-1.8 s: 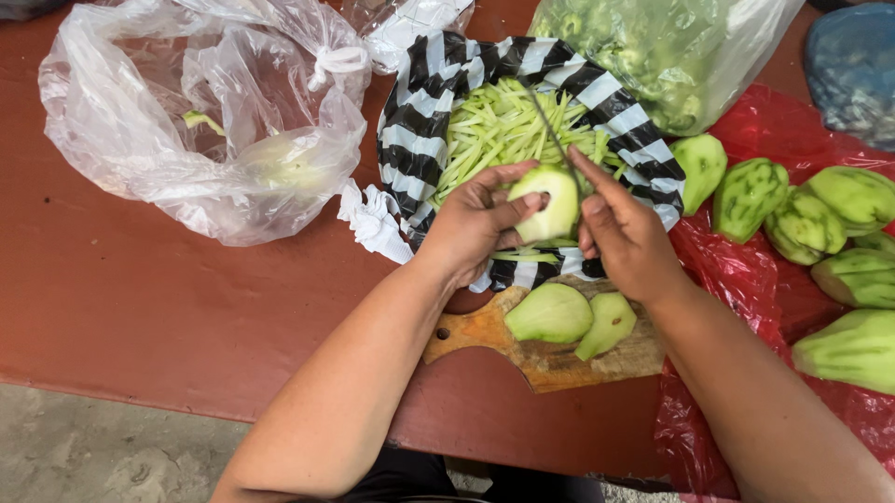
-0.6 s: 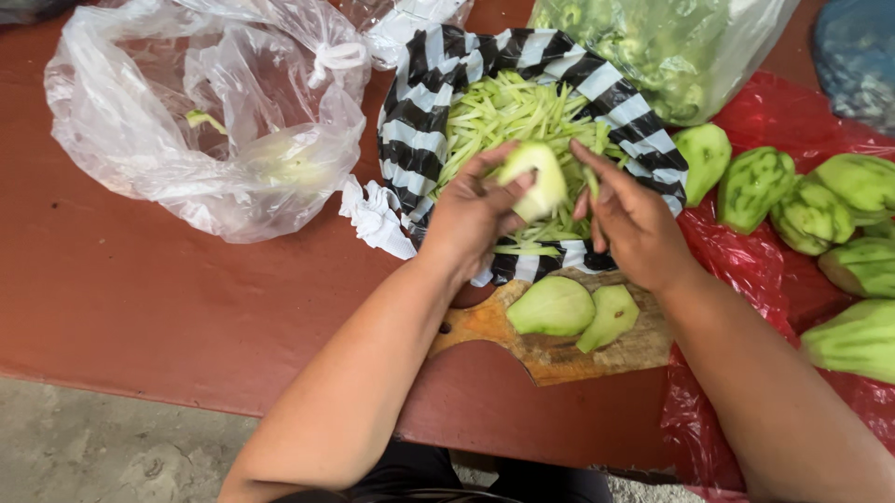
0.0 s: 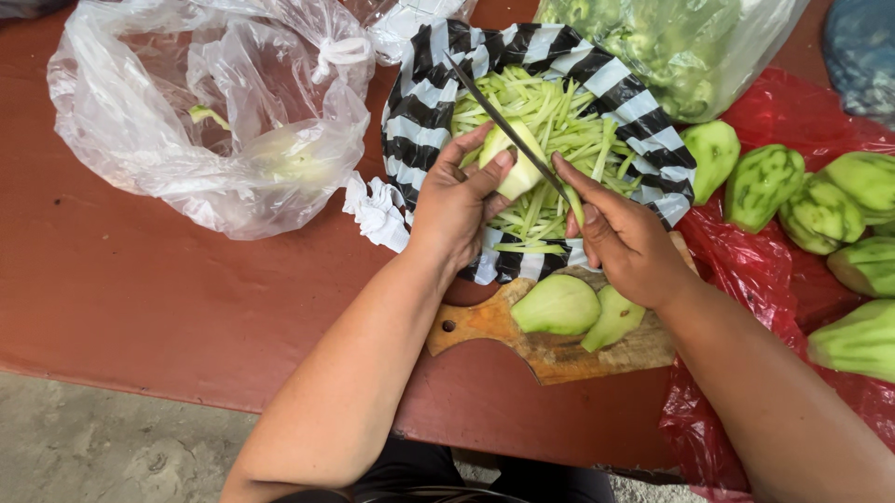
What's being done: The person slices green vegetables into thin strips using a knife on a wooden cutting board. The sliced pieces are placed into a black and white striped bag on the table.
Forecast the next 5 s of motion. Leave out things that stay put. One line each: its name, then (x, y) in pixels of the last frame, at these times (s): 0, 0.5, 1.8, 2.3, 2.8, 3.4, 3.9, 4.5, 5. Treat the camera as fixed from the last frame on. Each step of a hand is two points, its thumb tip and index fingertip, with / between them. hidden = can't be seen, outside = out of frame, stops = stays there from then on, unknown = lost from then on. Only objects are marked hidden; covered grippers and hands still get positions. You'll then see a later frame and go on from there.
kitchen knife with wooden handle: (540, 165) (561, 156) (541, 164) (561, 155) (538, 167) (543, 162) (574, 152) (536, 169) (556, 165)
peeled pale green chayote piece: (512, 159) (555, 199) (514, 158) (563, 199) (505, 151) (536, 173) (577, 212) (509, 152) (550, 178)
left hand: (506, 156)/(494, 128) (549, 195)/(548, 164) (507, 163)/(492, 127) (558, 204)/(554, 167) (499, 152)/(482, 115) (531, 176)/(517, 140) (567, 212)/(563, 171) (502, 160)/(486, 121) (541, 182)/(530, 142)
right hand: (581, 212)/(561, 164) (596, 196)/(575, 152) (585, 212)/(562, 169) (596, 202)/(581, 153) (587, 218)/(562, 173) (588, 211)/(567, 163) (600, 193)/(582, 148) (587, 219)/(560, 177) (593, 203)/(574, 156)

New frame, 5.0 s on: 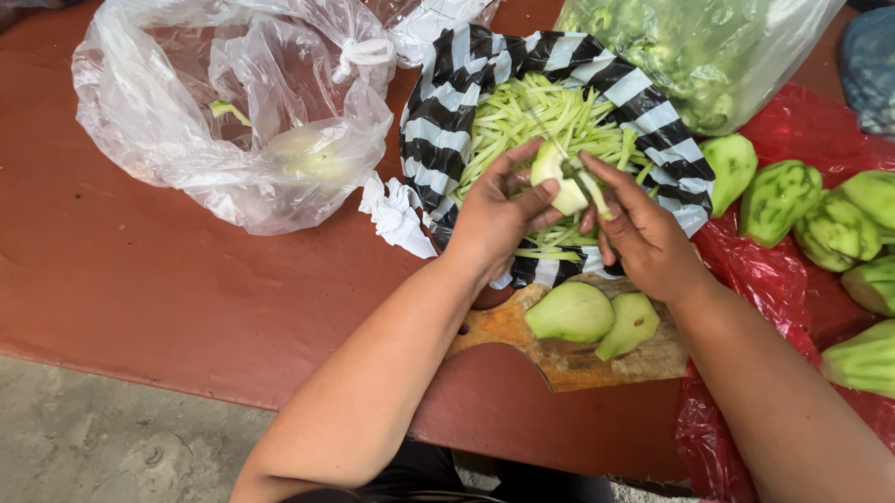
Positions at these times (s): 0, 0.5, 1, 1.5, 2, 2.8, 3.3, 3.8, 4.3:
kitchen knife with wooden handle: (569, 168) (566, 160) (552, 166) (551, 169) (571, 160) (549, 169) (567, 162) (548, 172) (559, 171)
peeled pale green chayote piece: (561, 180) (570, 185) (527, 154) (532, 156) (578, 196) (522, 151) (575, 195) (520, 153) (559, 182)
left hand: (553, 185)/(542, 144) (556, 186)/(550, 160) (519, 161)/(503, 126) (524, 165)/(513, 135) (566, 200)/(565, 174) (515, 158)/(503, 133) (563, 199)/(563, 174) (513, 160)/(500, 139) (543, 183)/(537, 167)
right hand: (606, 206)/(586, 159) (601, 205)/(588, 155) (598, 213)/(574, 171) (595, 216)/(569, 172) (602, 202)/(588, 153) (596, 216)/(571, 171) (602, 204)/(585, 157) (595, 217)/(568, 175) (596, 212)/(574, 169)

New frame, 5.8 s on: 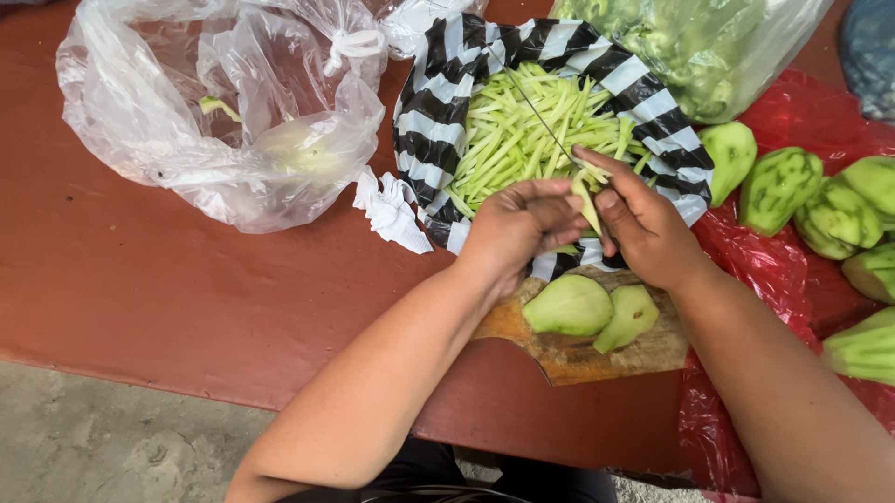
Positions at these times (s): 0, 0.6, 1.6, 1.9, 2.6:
kitchen knife with wooden handle: (566, 154) (545, 169) (546, 164) (550, 165) (600, 158)
peeled pale green chayote piece: (585, 204) (515, 152) (543, 168) (561, 186) hidden
left hand: (566, 201)/(566, 187) (504, 155)/(501, 140) (529, 169)/(529, 160) (549, 186)/(552, 184) (576, 257)/(570, 227)
right hand: (599, 197)/(579, 156) (593, 216)/(566, 174) (593, 213)/(570, 168) (595, 211)/(571, 168) (625, 176)/(611, 140)

